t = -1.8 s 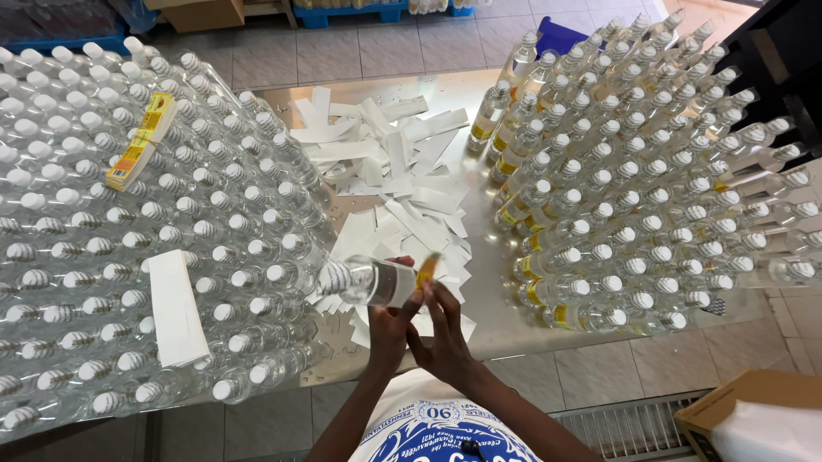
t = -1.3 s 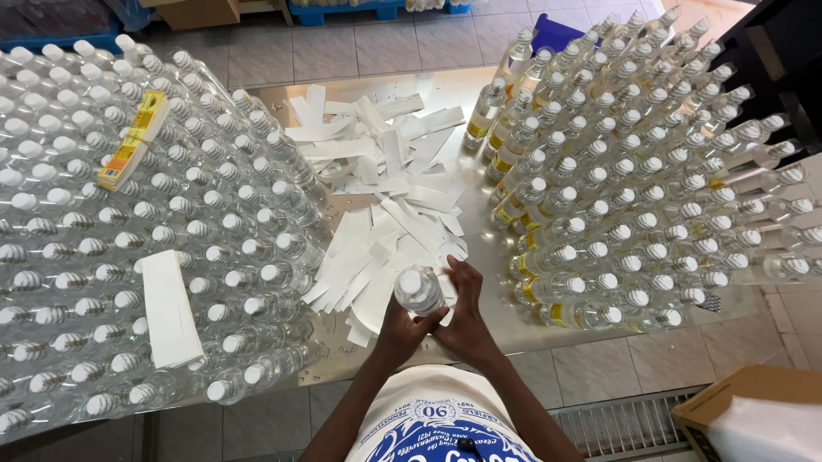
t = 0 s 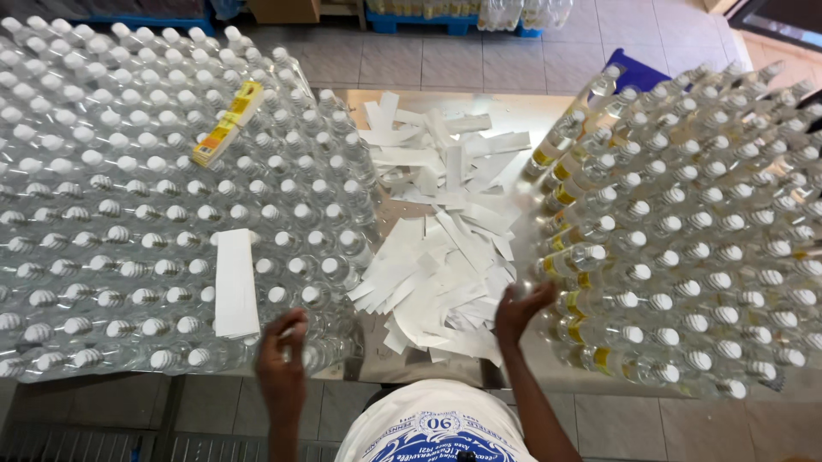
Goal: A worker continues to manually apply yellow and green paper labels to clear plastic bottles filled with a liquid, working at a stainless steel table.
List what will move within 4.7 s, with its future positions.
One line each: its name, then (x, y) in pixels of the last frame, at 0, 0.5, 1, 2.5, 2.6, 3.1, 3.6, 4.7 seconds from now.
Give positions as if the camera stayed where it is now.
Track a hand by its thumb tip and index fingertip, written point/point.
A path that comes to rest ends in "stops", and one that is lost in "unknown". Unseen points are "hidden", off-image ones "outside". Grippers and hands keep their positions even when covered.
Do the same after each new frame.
clear bottle with white cap: (358, 252) (355, 247) (449, 238) (478, 280) stops
yellow and green paper label: (235, 282) (232, 278) (195, 264) (468, 297) (470, 297) (474, 293) (468, 288) (511, 271)
left hand: (302, 329)/(301, 316) (245, 297)/(212, 291) (195, 303)/(168, 301) (464, 292)/(464, 286) (461, 292)/(461, 286) (452, 289)/(465, 277) (452, 293)/(451, 278) (382, 288)/(363, 296)
right hand: (516, 288)/(556, 279) (349, 260)/(358, 222) (434, 256)/(464, 242) (477, 286)/(470, 287) (484, 286)/(478, 286) (494, 278)/(488, 275) (487, 288)/(480, 283) (519, 279)/(513, 274)

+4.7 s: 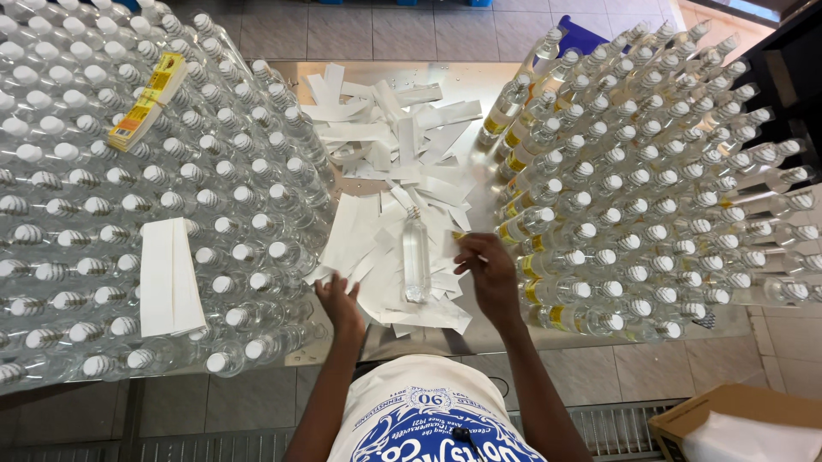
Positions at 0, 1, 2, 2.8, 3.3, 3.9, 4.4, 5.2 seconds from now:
clear bottle with white cap: (415, 258) (415, 258) (415, 258) (420, 252) (427, 223) (392, 279) (403, 312) (493, 280)
yellow and green paper label: (459, 243) (413, 261) (419, 275) (417, 274) (424, 259) (428, 289) (425, 309) (478, 285)
left hand: (334, 271)/(318, 282) (399, 264)/(401, 264) (409, 279)/(400, 286) (416, 279)/(405, 284) (403, 267)/(386, 243) (446, 318)/(415, 259) (433, 300)/(418, 250) (468, 301)/(464, 251)
right hand: (466, 250)/(461, 245) (475, 267)/(447, 263) (427, 275)/(433, 279) (422, 276)/(440, 274) (433, 274)/(446, 237) (433, 306)/(470, 241) (415, 295)/(436, 255) (472, 287)/(501, 272)

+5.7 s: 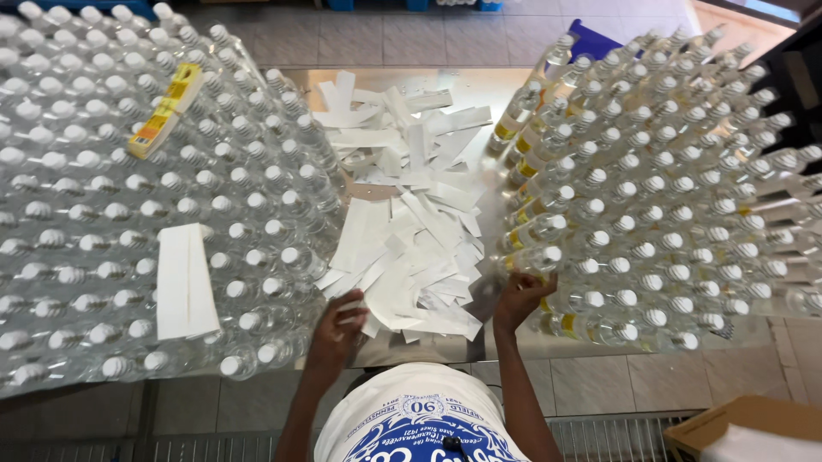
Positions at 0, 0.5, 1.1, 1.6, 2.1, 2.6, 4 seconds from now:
clear bottle with white cap: (286, 346) (286, 346) (286, 346) (290, 344) (352, 318) (430, 255) (429, 254)
yellow and green paper label: (185, 281) (185, 281) (185, 281) (185, 280) (130, 275) (334, 270) (426, 286)
left hand: (364, 319)/(359, 295) (289, 308)/(290, 293) (219, 311)/(213, 294) (189, 306)/(155, 295) (157, 303)/(137, 300) (342, 304)/(333, 282) (417, 280)/(407, 273)
right hand: (520, 275)/(556, 272) (539, 251)/(584, 245) (546, 252)/(574, 252) (302, 377)/(296, 326) (338, 336)/(355, 304) (413, 258)/(444, 246) (426, 291)/(426, 268)

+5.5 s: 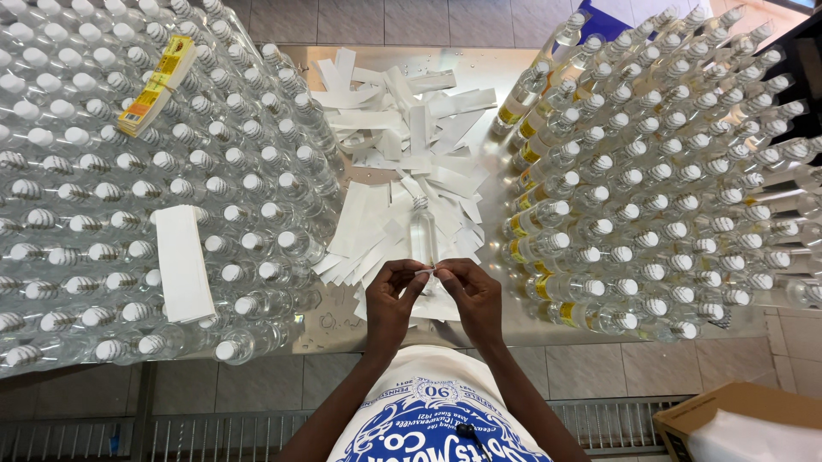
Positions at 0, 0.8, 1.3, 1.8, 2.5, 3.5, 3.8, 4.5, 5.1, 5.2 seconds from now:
yellow and green paper label: (425, 276) (413, 266) (424, 271) (423, 264) (468, 247) (423, 277) (434, 259) (428, 267) stops
white backing paper strip: hidden hidden hidden (417, 268) (361, 243) stops
left hand: (428, 275)/(421, 266) (394, 253)/(384, 246) (408, 252)/(395, 235) (415, 265)/(423, 255) (326, 265)/(332, 267) (409, 266)/(408, 262) (409, 258)/(404, 253) (412, 269)/(404, 274) stops
right hand: (441, 273)/(438, 270) (440, 287)/(439, 287) (443, 262)/(438, 261) (431, 266)/(427, 263) (496, 245)/(492, 237) (462, 311)/(444, 313) (502, 267)/(496, 235) (438, 267)/(446, 269) stops

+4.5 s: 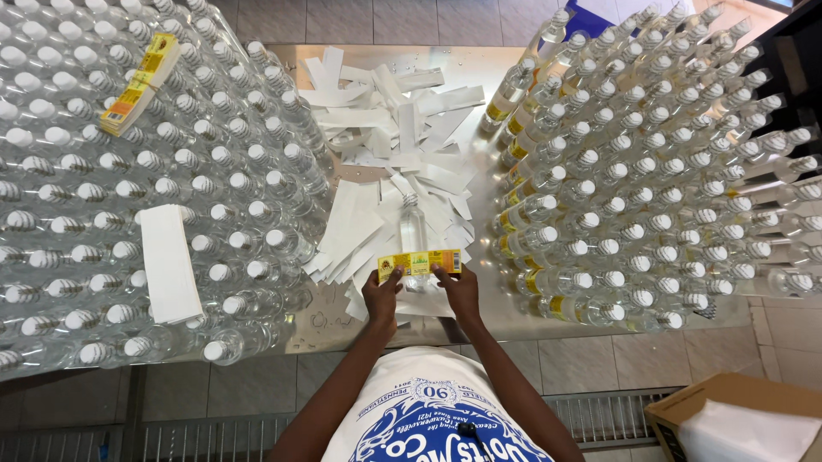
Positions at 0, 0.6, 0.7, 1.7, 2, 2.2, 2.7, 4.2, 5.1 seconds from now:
clear bottle with white cap: (414, 240) (414, 240) (414, 240) (414, 237) (421, 226) (438, 223) (460, 235) (432, 273) (524, 265)
yellow and green paper label: (419, 263) (417, 263) (417, 263) (414, 260) (414, 258) (419, 258) (440, 257) (424, 286) (507, 266)
left hand: (403, 265)/(395, 271) (402, 263)/(395, 269) (402, 264)/(394, 269) (404, 260)/(399, 264) (402, 258)/(397, 252) (403, 253)/(394, 247) (417, 261)/(417, 242) (459, 296)/(446, 261) (368, 294)/(371, 282)
right hand: (428, 263)/(437, 265) (425, 262)/(434, 264) (425, 262)/(434, 265) (425, 261)/(437, 255) (430, 266)/(440, 241) (433, 270)/(440, 239) (442, 286)/(464, 247) (458, 307)/(470, 261) (509, 285)/(546, 283)

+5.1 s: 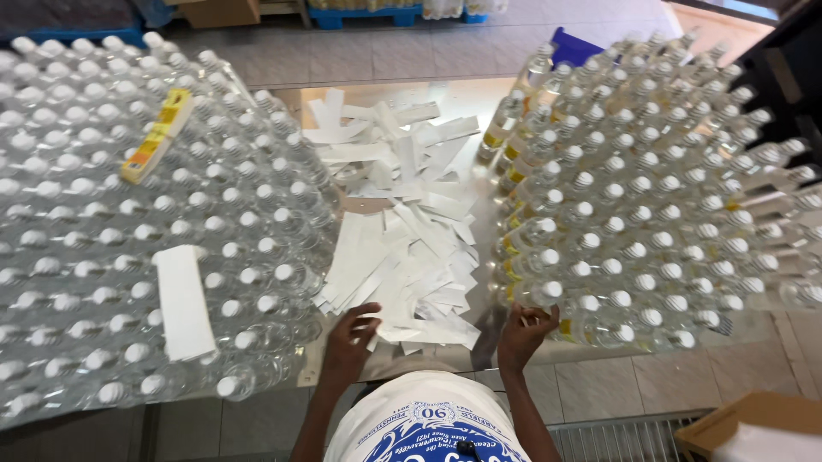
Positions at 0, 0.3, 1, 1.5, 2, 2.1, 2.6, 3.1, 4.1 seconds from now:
clear bottle with white cap: (301, 280) (301, 280) (344, 250) (422, 269) (426, 258) stops
paper label with white backing: (185, 302) (185, 302) (186, 296) (273, 268) (397, 286) (406, 285) (426, 288) (436, 311) (429, 292)
left hand: (377, 323)/(379, 311) (198, 335)/(190, 325) (184, 311)/(155, 298) (281, 295)/(271, 279) (398, 297)/(384, 265) (412, 297)/(398, 266) (417, 284)/(415, 275) (426, 293)/(416, 267) (412, 288)/(413, 288)
right hand: (517, 308)/(553, 304) (416, 308)/(416, 299) (324, 280)/(343, 254) (408, 267)/(439, 256) (408, 307)/(403, 286) (414, 304)/(409, 281) (428, 304)/(432, 271) (442, 280)/(437, 280) (417, 300)/(426, 270)

